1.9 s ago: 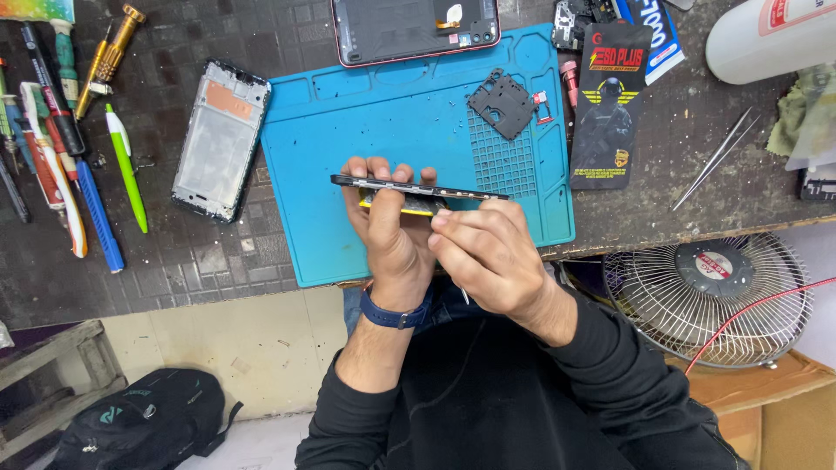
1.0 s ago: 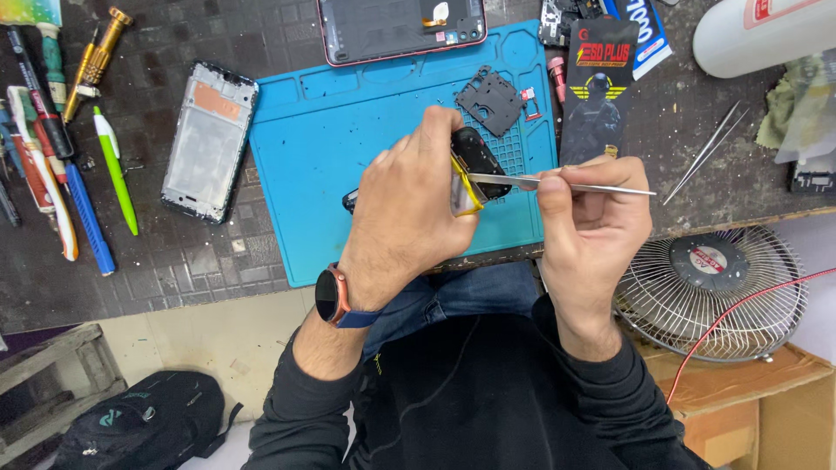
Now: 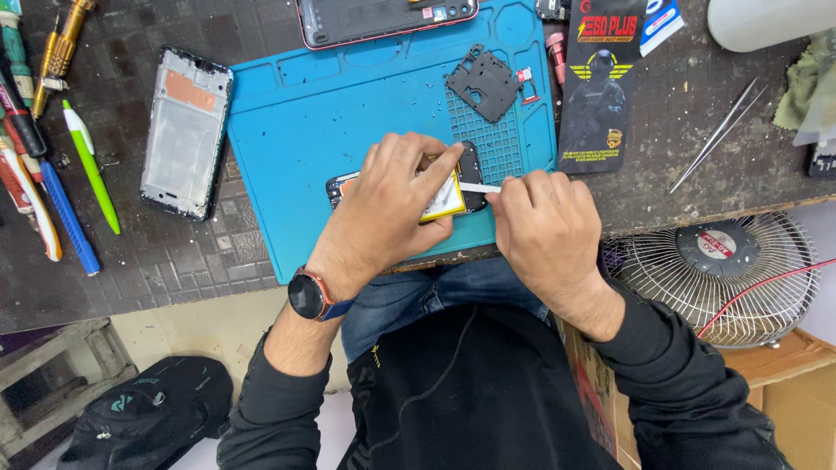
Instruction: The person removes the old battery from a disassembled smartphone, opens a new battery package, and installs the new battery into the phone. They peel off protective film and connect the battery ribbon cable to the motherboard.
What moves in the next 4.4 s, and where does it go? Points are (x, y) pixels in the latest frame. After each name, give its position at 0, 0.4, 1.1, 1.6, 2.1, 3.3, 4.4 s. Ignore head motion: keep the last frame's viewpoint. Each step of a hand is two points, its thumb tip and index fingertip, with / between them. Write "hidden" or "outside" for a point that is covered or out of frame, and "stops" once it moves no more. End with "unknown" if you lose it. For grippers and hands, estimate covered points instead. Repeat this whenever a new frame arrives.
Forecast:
slim metal tweezers with flat prying end: (503, 191) (486, 185) (475, 184) (476, 182) (479, 182) (473, 186) (464, 199)
left hand: (446, 214)/(459, 143) (447, 221)/(450, 143) (424, 184)/(430, 146) (436, 181)/(435, 151) (441, 179)/(445, 140) (433, 195)/(436, 171) (409, 198)/(426, 166)
right hand: (491, 198)/(509, 192) (483, 192)/(484, 169) (486, 189)/(481, 174) (488, 189)/(483, 175) (491, 183)/(484, 168) (498, 196)/(480, 186) (481, 214)/(466, 194)

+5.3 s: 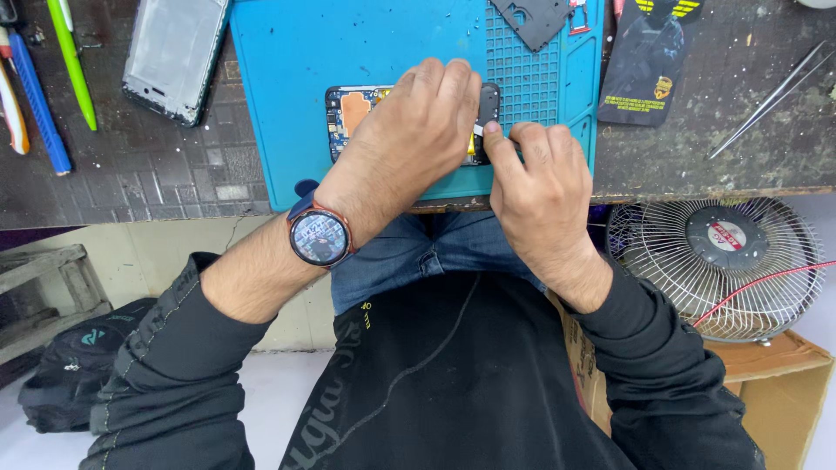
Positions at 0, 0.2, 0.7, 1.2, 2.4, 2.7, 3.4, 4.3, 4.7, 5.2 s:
opened smartphone with exposed motherboard: (411, 125) (412, 126) (411, 125) (413, 125) (406, 126) (406, 126) (385, 125) (377, 140) (396, 152) (392, 160)
silver battery with yellow edges: (441, 128) (441, 128) (441, 128) (441, 128) (422, 123) (422, 123) (397, 126) (411, 141) (428, 164) (434, 164)
slim metal tweezers with flat prying end: (483, 132) (483, 133) (482, 132) (482, 131) (511, 132) (527, 107) (531, 129) stops
left hand: (443, 109)/(442, 84) (444, 113)/(442, 83) (439, 116)/(438, 91) (449, 116)/(440, 89) (385, 163)/(382, 80) (366, 186)/(327, 86) (344, 174)/(298, 79) (363, 152)/(360, 76) (376, 168)/(389, 94) (375, 180)/(384, 100)
right hand: (495, 142)/(490, 131) (497, 145)/(489, 128) (499, 146)/(490, 126) (502, 148)/(491, 121) (541, 155)/(519, 126) (546, 131)/(538, 89) (381, 170)/(351, 78) (402, 168)/(375, 89) (407, 170)/(402, 107) (404, 169)/(406, 116)

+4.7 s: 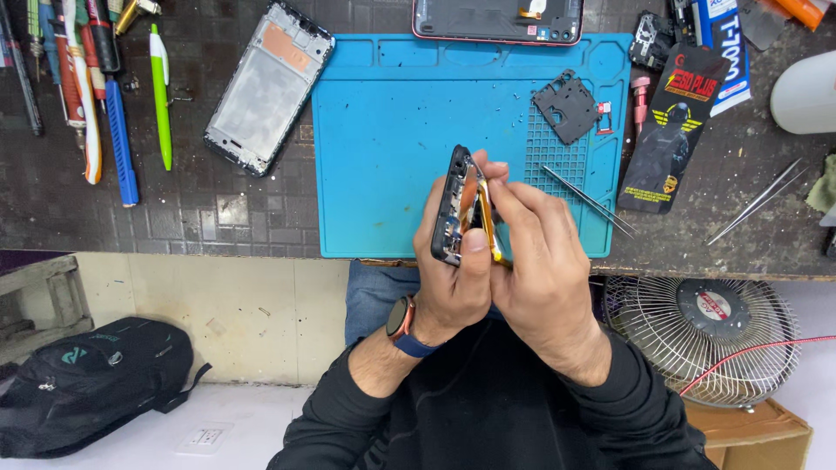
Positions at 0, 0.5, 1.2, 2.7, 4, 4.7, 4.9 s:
opened smartphone with exposed motherboard: (457, 206) (455, 213) (427, 228) (426, 189) (437, 191) (459, 215) (475, 226)
silver battery with yellow edges: (487, 219) (493, 219) (588, 206) (759, 73) hidden hidden hidden
left hand: (476, 229)/(477, 165) (477, 239)/(476, 170) (397, 231)/(443, 169) (409, 164)/(461, 132) (393, 147)/(473, 128) (459, 179)/(502, 155) (485, 190)/(525, 164)
right hand: (482, 227)/(498, 180) (482, 227)/(498, 187) (611, 177)/(583, 168) (720, 64)/(745, 30) unknown

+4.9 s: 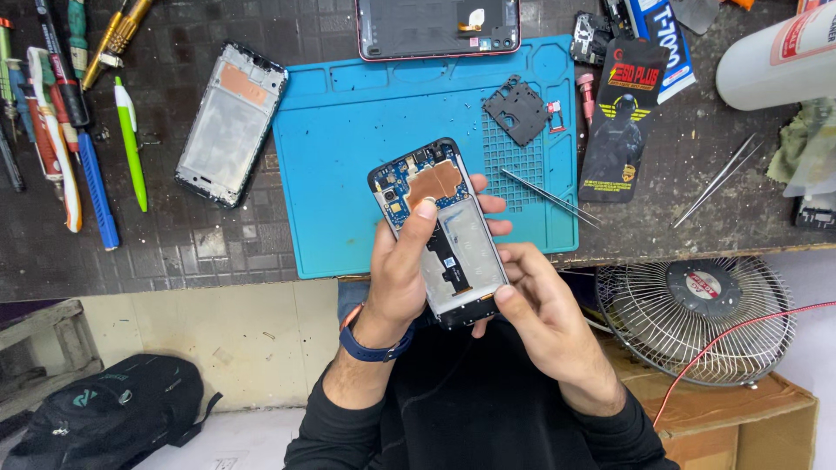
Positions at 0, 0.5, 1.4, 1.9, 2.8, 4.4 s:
opened smartphone with exposed motherboard: (439, 235) (447, 249) (433, 242) (410, 219) (413, 227) (421, 227)
left hand: (424, 204)/(466, 174) (428, 229)/(479, 187) (358, 247)/(366, 200) (385, 247)/(333, 196) (387, 265)/(341, 214) (360, 261)/(318, 207)
right hand: (498, 288)/(483, 261) (506, 306)/(493, 272) (510, 254)/(497, 224) (454, 260)/(487, 180) (458, 267)/(482, 192) unknown

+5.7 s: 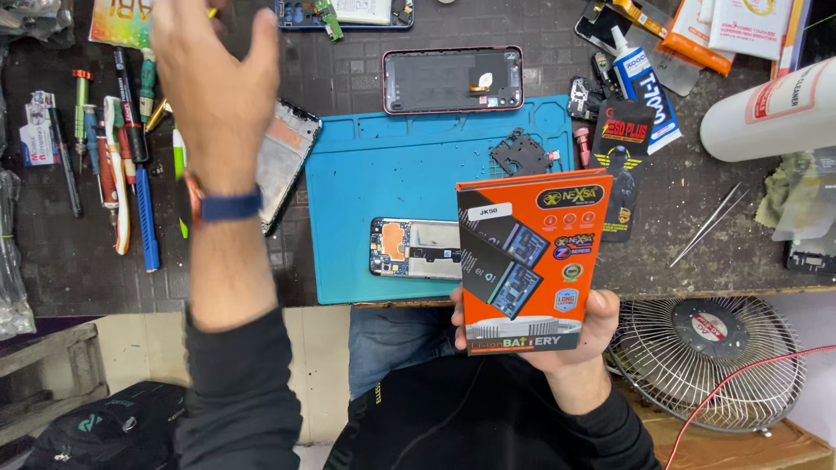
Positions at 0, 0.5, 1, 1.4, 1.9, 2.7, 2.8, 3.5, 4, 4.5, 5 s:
silver battery with yellow edges: hidden outside (276, 87) (399, 236) (448, 267) (461, 289) (457, 289) stops
orange battery box: (530, 262) (564, 265) (554, 275) (576, 281) (599, 282) (609, 292) (606, 290) (606, 281) stops
left hand: (289, 62)/(258, 33) outside unknown
right hand: (600, 291)/(493, 245) (637, 300)/(522, 242) (622, 306)/(514, 252) (637, 317)/(529, 252) (656, 322)/(555, 259) (664, 334)/(581, 230) (661, 332)/(580, 230) (665, 321)/(575, 230) stops

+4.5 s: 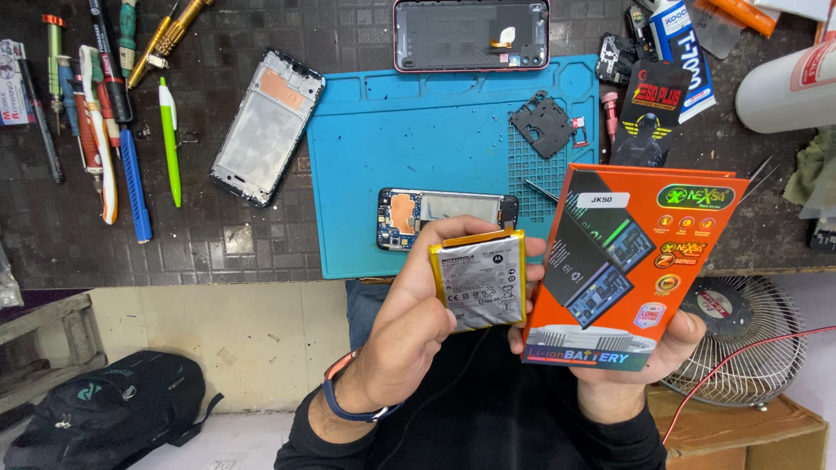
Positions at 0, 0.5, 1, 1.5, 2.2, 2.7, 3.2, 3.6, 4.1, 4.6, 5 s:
silver battery with yellow edges: (479, 281) (476, 282) (478, 283) (483, 289) outside hidden hidden hidden outside stops
orange battery box: (627, 269) (619, 270) (623, 271) (627, 277) (627, 276) (686, 264) (631, 277) (483, 290) (425, 294) (433, 281) (445, 316)
left hand: (446, 318)/(491, 227) (443, 317)/(485, 227) (445, 322)/(489, 229) (448, 325)/(492, 229) outside unknown
right hand: (698, 319)/(602, 212) (691, 318)/(604, 212) (691, 322)/(604, 217) (695, 329)/(621, 226) (707, 329)/(582, 240) (757, 326)/(642, 230) (683, 350)/(606, 246) (487, 403)/(497, 276) (519, 330)/(517, 292) (508, 303)/(503, 282) (532, 341)/(506, 308)

